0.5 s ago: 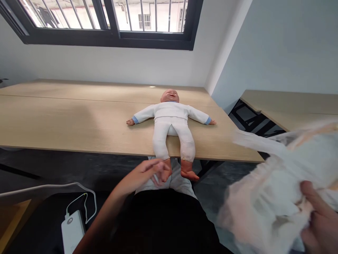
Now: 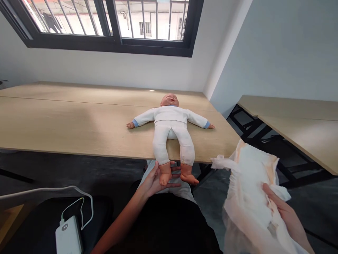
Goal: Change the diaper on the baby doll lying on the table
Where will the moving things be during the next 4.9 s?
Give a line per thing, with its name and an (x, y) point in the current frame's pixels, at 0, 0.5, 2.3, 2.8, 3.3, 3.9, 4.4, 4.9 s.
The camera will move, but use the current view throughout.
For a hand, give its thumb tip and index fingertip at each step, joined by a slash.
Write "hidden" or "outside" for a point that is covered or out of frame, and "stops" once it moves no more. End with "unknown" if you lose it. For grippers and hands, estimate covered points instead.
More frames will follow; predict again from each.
white disposable diaper: (250, 200) (224, 203) hidden hidden (173, 149) (173, 149) (170, 149) (173, 129)
left hand: (158, 159)/(175, 164) (165, 150)/(183, 141) (182, 147)/(194, 136) (178, 161)/(190, 148) (172, 160)/(187, 153) (155, 165)/(159, 169) (153, 163)/(157, 167) (169, 171)/(169, 174)

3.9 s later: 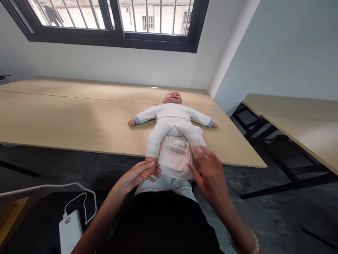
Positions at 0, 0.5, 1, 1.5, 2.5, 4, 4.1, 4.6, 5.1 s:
white disposable diaper: (176, 152) (173, 149) (176, 128) (177, 128) (179, 131) stops
left hand: (157, 164)/(161, 168) (156, 162)/(160, 165) (171, 171)/(172, 173) (169, 159)/(166, 149) (193, 121)/(191, 126) (190, 121)/(186, 122) (189, 120)/(187, 122) (194, 122)/(188, 123) (193, 123)/(189, 125)
right hand: (188, 165)/(191, 149) (183, 162)/(173, 158) (173, 111)/(177, 116) (174, 113)/(178, 111) (192, 128)/(195, 133) (196, 123)/(197, 119) (194, 125)/(195, 122) (198, 120)/(201, 121) (199, 120)/(201, 122)

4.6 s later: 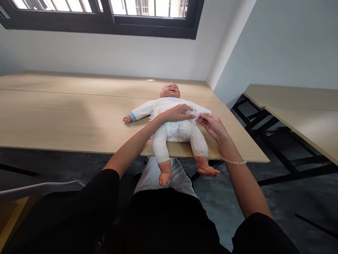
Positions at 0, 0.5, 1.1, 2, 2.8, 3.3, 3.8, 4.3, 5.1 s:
left hand: (194, 118)/(187, 118) (193, 119)/(188, 120) (186, 114)/(186, 112) (184, 100)/(187, 101) unknown
right hand: (198, 115)/(202, 116) (199, 115)/(202, 117) (196, 110)/(199, 109) (175, 118)/(175, 119) (173, 119)/(177, 123) (177, 118)/(181, 122) (181, 117)/(184, 122) stops

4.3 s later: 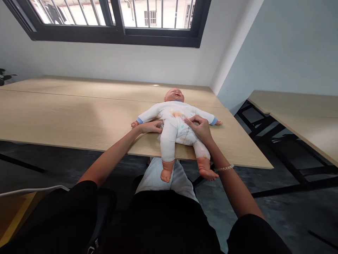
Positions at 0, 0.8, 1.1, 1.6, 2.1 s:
left hand: (166, 133)/(167, 131) (160, 126)/(160, 128) (159, 124)/(159, 127) (166, 126)/(157, 130) (165, 126)/(163, 132)

